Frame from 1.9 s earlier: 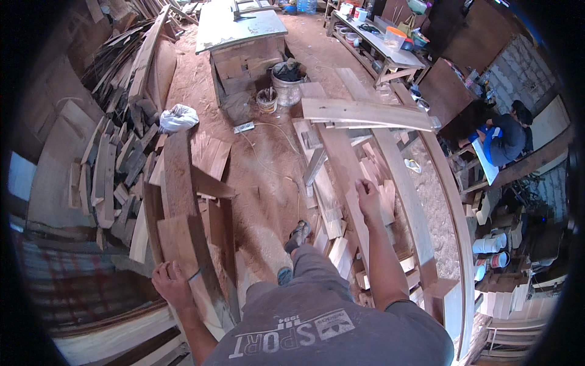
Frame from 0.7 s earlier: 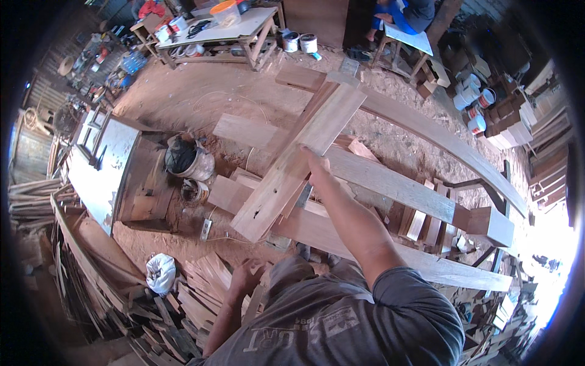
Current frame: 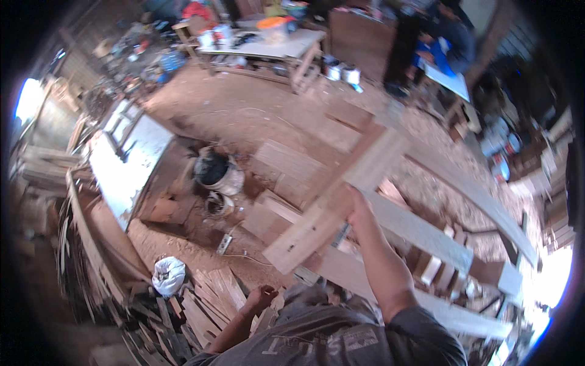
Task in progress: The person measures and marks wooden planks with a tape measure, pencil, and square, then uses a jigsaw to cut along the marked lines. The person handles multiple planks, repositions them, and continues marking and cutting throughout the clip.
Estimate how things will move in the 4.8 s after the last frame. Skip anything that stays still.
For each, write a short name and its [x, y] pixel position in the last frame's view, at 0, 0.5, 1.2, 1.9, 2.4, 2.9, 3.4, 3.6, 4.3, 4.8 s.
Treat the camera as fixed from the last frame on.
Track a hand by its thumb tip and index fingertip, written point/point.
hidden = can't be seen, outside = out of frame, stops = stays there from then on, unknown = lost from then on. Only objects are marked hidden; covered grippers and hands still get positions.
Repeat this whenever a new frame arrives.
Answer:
stack of short wooden boards: [336, 197] [338, 196] [348, 195] [387, 147] [398, 155] [407, 157] [398, 160] [398, 158] [397, 155] [404, 149]
long wooden plank: [402, 224] [402, 224] [402, 224] [402, 224] [402, 224] [420, 233] [438, 237] stops
left hand: [278, 292]/[273, 291] [268, 299]/[266, 301] [259, 299]/[258, 302] [253, 312]/[254, 315] [233, 269]/[228, 270] [378, 187]/[384, 158] [371, 178]/[380, 156] [372, 178]/[380, 156] [377, 180]/[391, 152] [389, 162]/[407, 145]
right hand: [347, 182]/[344, 184] [341, 192]/[340, 194] [349, 200]/[344, 197] [398, 147]/[388, 148] [403, 165]/[393, 169] [460, 247]/[460, 258] [436, 224]/[435, 222] [427, 187]/[422, 189] [430, 178]/[430, 185] [438, 157]/[433, 162]

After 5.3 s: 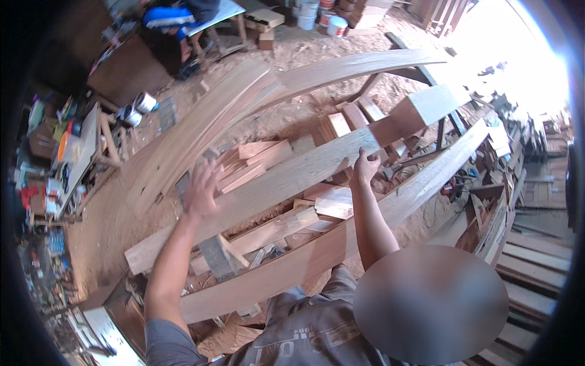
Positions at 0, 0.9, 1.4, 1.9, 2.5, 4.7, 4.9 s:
long wooden plank: [306, 170] [350, 169] [373, 196] [374, 200] [371, 198] [403, 166] [403, 166]
thick wooden block: [425, 108] [450, 122] [477, 147] [475, 156] [471, 162] [450, 158] [438, 160]
dark pencil: hidden hidden hidden hidden hidden [496, 246] [499, 230]
left hand: [232, 198]/[219, 161] [242, 254]/[227, 213] [271, 276]/[258, 236] [288, 287]/[275, 251] [301, 281]/[285, 247] [419, 210]/[404, 195] [407, 215]/[396, 202]
right hand: [363, 147]/[369, 150] [382, 158]/[378, 161] [415, 183]/[413, 185] [413, 194]/[407, 196] [409, 237]/[403, 240] [497, 247]/[497, 250] [502, 240]/[503, 245]

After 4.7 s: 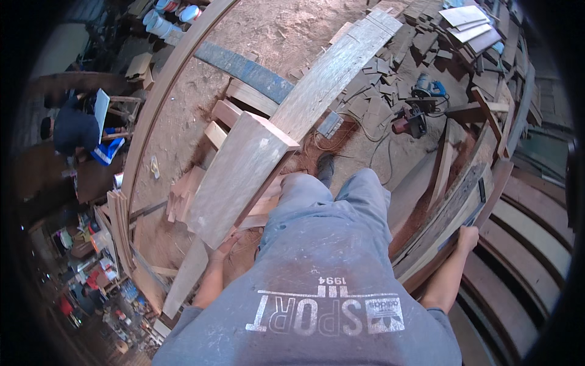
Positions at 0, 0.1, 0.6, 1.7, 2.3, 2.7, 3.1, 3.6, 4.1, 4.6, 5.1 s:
dark pencil: [466, 223] [461, 206] [399, 89] [221, 36] [324, 121] [376, 89] [395, 80] [411, 23] [389, 14] stops
blue and yellow tape measure: hidden hidden [292, 357] hidden [316, 204] [379, 97] [403, 66] [409, 7] [398, 9] [396, 14] [394, 15]
left hand: [239, 239]/[225, 226] [232, 245]/[211, 241] [287, 209]/[274, 215] [290, 346]/[297, 353] [319, 189]/[317, 189] [372, 104]/[374, 96] [381, 82]/[366, 81] [290, 112]/[289, 113] [285, 115]/[282, 112] [330, 70]/[324, 70] [349, 51]/[342, 53]
right hand: [466, 227]/[469, 229] [475, 218]/[480, 223] [389, 81]/[398, 88] [188, 60]/[190, 55] [301, 136]/[294, 132] [384, 121]/[352, 93] [392, 96]/[370, 73] [400, 20]/[390, 15] [389, 19]/[381, 15] stops

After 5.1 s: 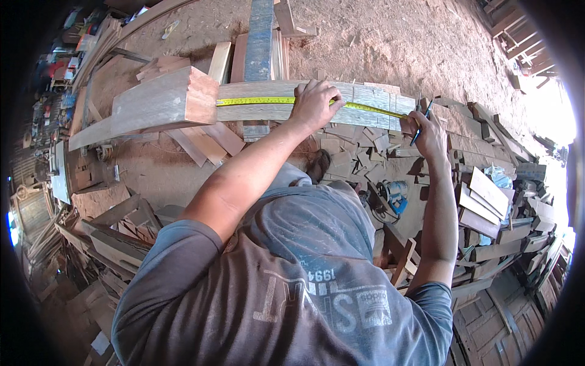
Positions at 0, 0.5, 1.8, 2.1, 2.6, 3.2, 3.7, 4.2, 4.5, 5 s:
dark pencil: [421, 123] [416, 127] [379, 131] stops
right hand: [412, 121]/[413, 115] [400, 123]/[408, 110] [357, 116]/[362, 117] [359, 117]/[364, 116] stops

